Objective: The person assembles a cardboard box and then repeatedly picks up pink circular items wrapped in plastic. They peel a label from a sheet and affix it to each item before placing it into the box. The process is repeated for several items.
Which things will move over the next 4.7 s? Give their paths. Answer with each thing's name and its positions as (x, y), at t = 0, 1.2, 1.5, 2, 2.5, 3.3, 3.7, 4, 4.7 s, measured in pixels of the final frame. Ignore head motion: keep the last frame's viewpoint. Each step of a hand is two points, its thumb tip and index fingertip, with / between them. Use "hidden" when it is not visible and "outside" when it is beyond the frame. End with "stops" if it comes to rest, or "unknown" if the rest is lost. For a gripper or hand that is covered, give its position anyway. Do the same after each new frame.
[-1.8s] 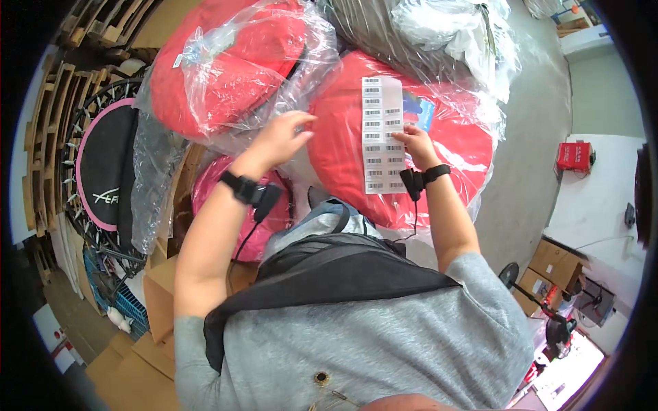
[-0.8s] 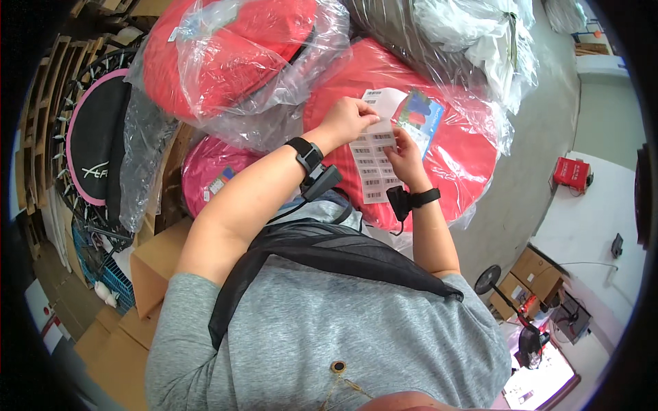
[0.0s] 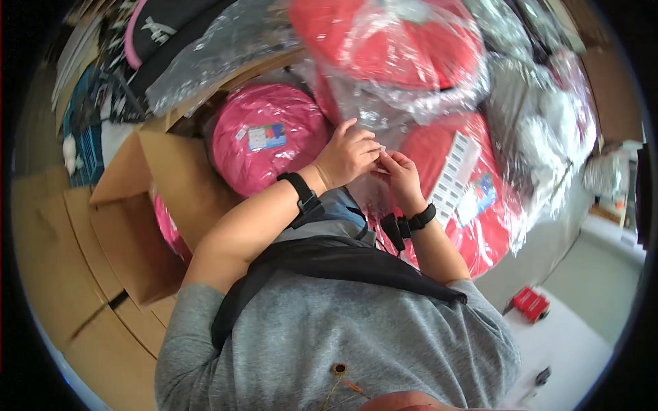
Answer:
pink round item in plastic wrap: (270, 139) (275, 144) (275, 144) (275, 144) (270, 145) (250, 172) (152, 218) (116, 265) (166, 220)
small barcode sticker: (381, 149) (261, 119) (259, 121) (256, 124) (257, 121) (183, 156) (114, 201) (99, 262) hidden
left hand: (373, 163)/(377, 153) (254, 196)/(251, 196) (255, 198)/(253, 198) (254, 197)/(249, 195) (248, 188)/(245, 189) (203, 197)/(210, 189) (141, 278)/(140, 267) (132, 309)/(129, 296) (178, 247)/(177, 250)
right hand: (386, 151)/(378, 154) (263, 117)/(265, 118) (258, 124)/(263, 121) (256, 122)/(258, 120) (312, 126)/(320, 120) (345, 141)/(337, 144) (223, 150)/(228, 131) (122, 183)/(122, 173) (229, 189)/(220, 169)

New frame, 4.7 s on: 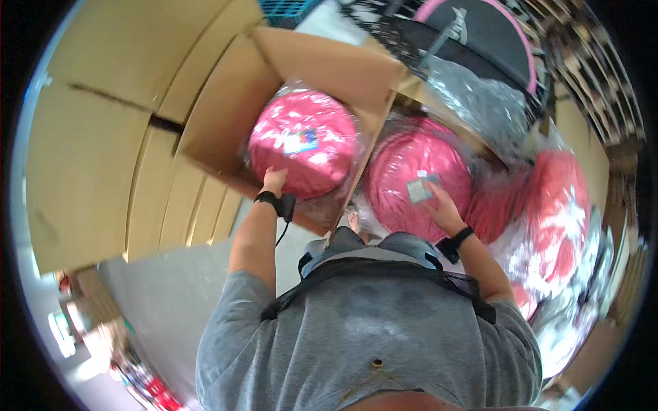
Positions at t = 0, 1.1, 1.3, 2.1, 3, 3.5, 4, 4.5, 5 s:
white barcode label sheet: hidden (493, 318) (494, 313) (512, 322) (508, 326) (522, 326) hidden hidden hidden
small barcode sticker: hidden hidden hidden (509, 327) (524, 316) (517, 296) (462, 205) (431, 175) (426, 174)
left hand: (284, 172)/(271, 169) (500, 198)/(510, 186) (523, 255)/(532, 251) (509, 325)/(512, 324) (523, 318)/(522, 316) (511, 298)/(516, 298) (397, 212)/(394, 208) (365, 203)/(358, 199) (365, 202)/(358, 198)
right hand: (423, 206)/(430, 184) (491, 342)/(488, 345) (487, 318)/(489, 327) (503, 321)/(504, 320) (497, 330)/(502, 331) (516, 297)/(513, 294) (464, 204)/(465, 203) (429, 174)/(432, 175) (424, 173)/(429, 170)

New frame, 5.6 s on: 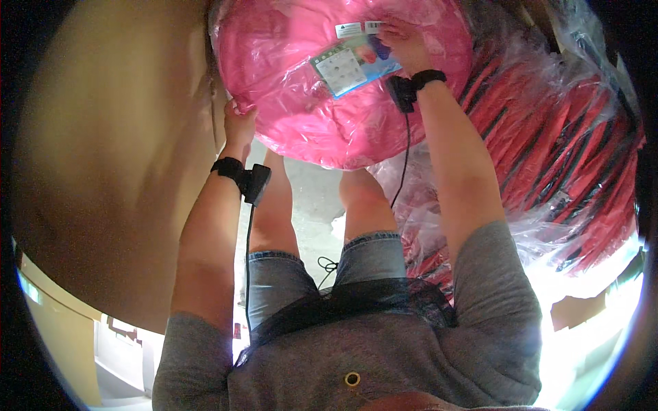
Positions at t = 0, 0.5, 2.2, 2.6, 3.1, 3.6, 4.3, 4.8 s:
white barcode label sheet: (484, 289) (484, 289) (484, 289) (484, 289) (484, 289) (484, 289) (485, 297) (485, 314)
pink round item in plastic wrap: (343, 70) (342, 65) hidden (75, 154) (48, 150) stops
small barcode sticker: hidden hidden hidden hidden hidden hidden (489, 310) (482, 327)
left hand: (256, 108)/(242, 99) (268, 114)/(239, 103) (57, 320)/(50, 302) (91, 212)/(101, 191) (95, 219)/(82, 174) (478, 366)/(571, 285) (489, 332)/(494, 326) (482, 328)/(484, 323)
right hand: (385, 34)/(390, 24) (421, 122)/(429, 120) unknown

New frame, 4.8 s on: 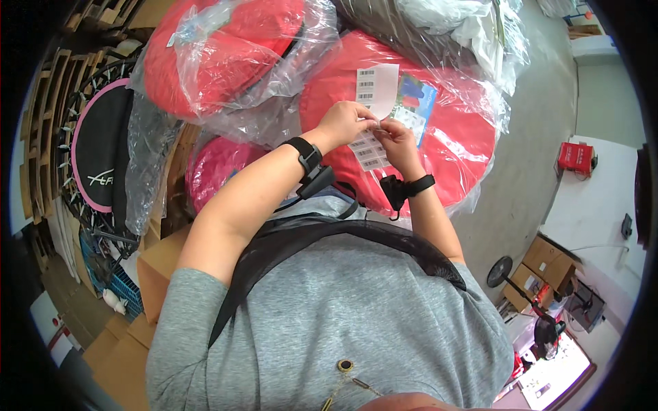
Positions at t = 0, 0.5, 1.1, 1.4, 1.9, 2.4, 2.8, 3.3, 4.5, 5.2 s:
pink round item in plastic wrap: (223, 173) (223, 173) (223, 173) (223, 173) (250, 185) (249, 186) (249, 186) (248, 191) (187, 318) (218, 281)
small barcode sticker: (376, 123) (331, 107) (223, 182) (227, 179) (222, 180) (222, 180) (221, 183) (220, 179) (163, 351) hidden
left hand: (373, 125)/(373, 121) (329, 112)/(330, 107) (229, 201)/(221, 194) (251, 242)/(254, 241) (263, 237)/(263, 239) (259, 234)/(262, 236) (258, 231)/(257, 234) (247, 234)/(247, 233) (205, 372)/(201, 364) (228, 295)/(234, 293)
right hand: (378, 134)/(377, 127) (368, 123)/(372, 117) (233, 174)/(234, 175) (226, 179)/(228, 176) (221, 181)/(223, 178) (223, 181)/(217, 172) (222, 181)/(219, 178) (285, 154)/(294, 158) (145, 283)/(153, 277) (268, 181)/(263, 163)

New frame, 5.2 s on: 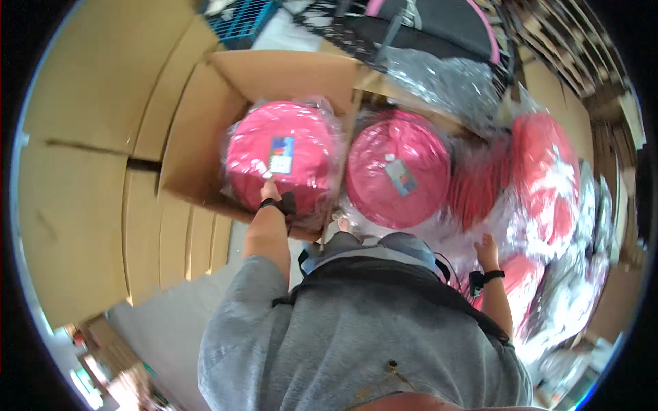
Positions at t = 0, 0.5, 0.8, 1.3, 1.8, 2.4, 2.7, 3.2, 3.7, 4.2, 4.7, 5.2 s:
white barcode label sheet: hidden (510, 301) (510, 301) (510, 294) (522, 295) (521, 296) (519, 299) (532, 290) hidden hidden hidden hidden
small barcode sticker: hidden hidden (501, 307) (500, 302) (511, 306) (514, 302) (528, 293) (513, 248) (420, 179) (399, 160) stops
left hand: (275, 176)/(272, 180) (339, 107)/(319, 95) (468, 135)/(467, 117) (516, 290)/(518, 289) (512, 306)/(513, 303) (516, 301)/(514, 299) (528, 293)/(527, 293) (508, 250)/(512, 247) (352, 204)/(348, 205) (352, 194)/(342, 191) (349, 196)/(341, 193) (349, 199)/(337, 195)
right hand: (475, 243)/(483, 235) (454, 406)/(449, 406) (493, 326)/(494, 327) (496, 305)/(495, 305) (504, 308)/(507, 303) (503, 309)/(507, 305) (502, 316)/(505, 317) (512, 250)/(509, 248) (420, 178)/(422, 177) (397, 160)/(398, 160) (401, 160)/(407, 159) (411, 162)/(413, 158)

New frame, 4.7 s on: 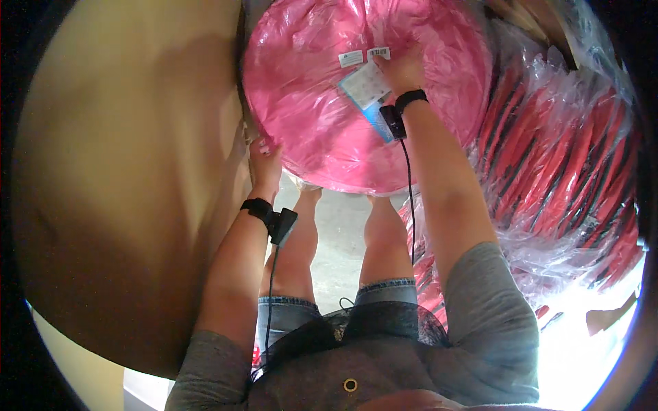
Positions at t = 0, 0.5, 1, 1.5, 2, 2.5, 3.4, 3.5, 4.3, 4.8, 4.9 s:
white barcode label sheet: hidden hidden hidden hidden hidden hidden hidden hidden (520, 311) (527, 337) (528, 340)
pink round item in plastic wrap: (366, 90) (367, 92) (364, 105) (422, 282) hidden (62, 261) (75, 259) (75, 259) hidden hidden hidden
small barcode sticker: (379, 53) (376, 55) (386, 61) (427, 300) hidden (40, 248) hidden hidden hidden hidden hidden
left hand: (280, 145)/(266, 138) (285, 144)/(264, 137) (295, 186)/(284, 166) (307, 384)/(315, 365) unknown
right hand: (387, 53)/(399, 50) (412, 62)/(414, 51) (454, 157)/(447, 154) (549, 323)/(536, 306) unknown

